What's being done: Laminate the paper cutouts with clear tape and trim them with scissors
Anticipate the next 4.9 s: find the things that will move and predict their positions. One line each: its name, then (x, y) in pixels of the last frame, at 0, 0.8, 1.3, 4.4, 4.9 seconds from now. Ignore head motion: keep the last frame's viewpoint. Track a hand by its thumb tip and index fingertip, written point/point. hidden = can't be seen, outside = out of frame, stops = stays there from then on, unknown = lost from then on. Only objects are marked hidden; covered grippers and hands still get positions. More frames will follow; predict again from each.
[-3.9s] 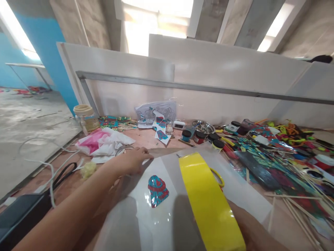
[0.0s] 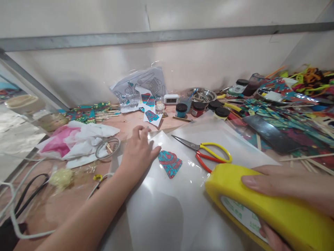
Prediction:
yellowish roll of clear tape: hidden (300, 239) hidden hidden (266, 231)
red and yellow handled scissors: (202, 151) (202, 151) (202, 151) (239, 117) (250, 132)
left hand: (156, 145)/(151, 136) (185, 188)/(182, 159) (184, 185)/(185, 162) unknown

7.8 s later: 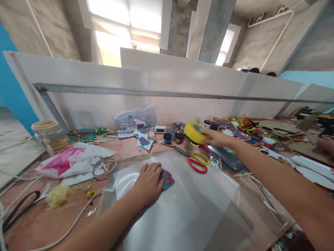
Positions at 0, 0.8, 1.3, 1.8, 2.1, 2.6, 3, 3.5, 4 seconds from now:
bamboo-handled craft knife: (167, 145) (167, 145) (167, 145) (167, 145) (167, 145) (167, 145) (167, 145) (161, 138) (180, 167)
left hand: (162, 178)/(163, 172) (159, 177)/(162, 171) (162, 174)/(163, 169) (175, 212)/(168, 195) (171, 204)/(166, 198) (167, 206)/(167, 196) (162, 186)/(167, 190) (160, 186)/(164, 189) (162, 188)/(166, 191)
right hand: (200, 140)/(197, 136) (181, 183)/(183, 187) (181, 190)/(181, 190) (182, 187)/(180, 188) (182, 192)/(181, 191) (193, 177)/(190, 175) (173, 149)/(174, 146) (165, 143)/(164, 140) (183, 175)/(180, 176)

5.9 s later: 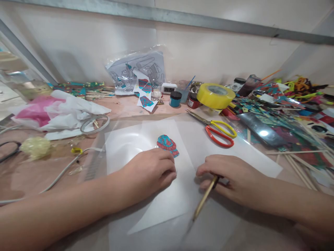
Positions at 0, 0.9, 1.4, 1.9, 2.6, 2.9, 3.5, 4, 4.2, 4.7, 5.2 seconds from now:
teal and red paper cutout: (168, 145) (166, 146) (167, 143) (167, 145) (170, 147) (172, 147) (174, 145) (175, 144) (175, 145) (169, 150) (168, 149)
bamboo-handled craft knife: (205, 197) (166, 181) (170, 158) (166, 166) (178, 142) (178, 143) (183, 142) (183, 143) (184, 145) (165, 187) (160, 198)
left hand: (175, 172)/(172, 175) (165, 183)/(166, 168) (164, 190)/(170, 164) (157, 174)/(166, 165) (162, 173)/(160, 170) (159, 170)/(161, 172) (162, 175)/(164, 164) (160, 160)/(162, 164) (161, 158)/(164, 164) (163, 168)/(169, 158) (161, 171)/(169, 160)
right hand: (201, 180)/(197, 182) (178, 169)/(176, 174) (177, 163)/(174, 167) (188, 159)/(184, 166) (177, 153)/(184, 156) (177, 153)/(182, 157) (177, 151)/(182, 155) (178, 153)/(182, 156) (176, 154)/(181, 157) (171, 180)/(169, 174) (177, 174)/(172, 181)

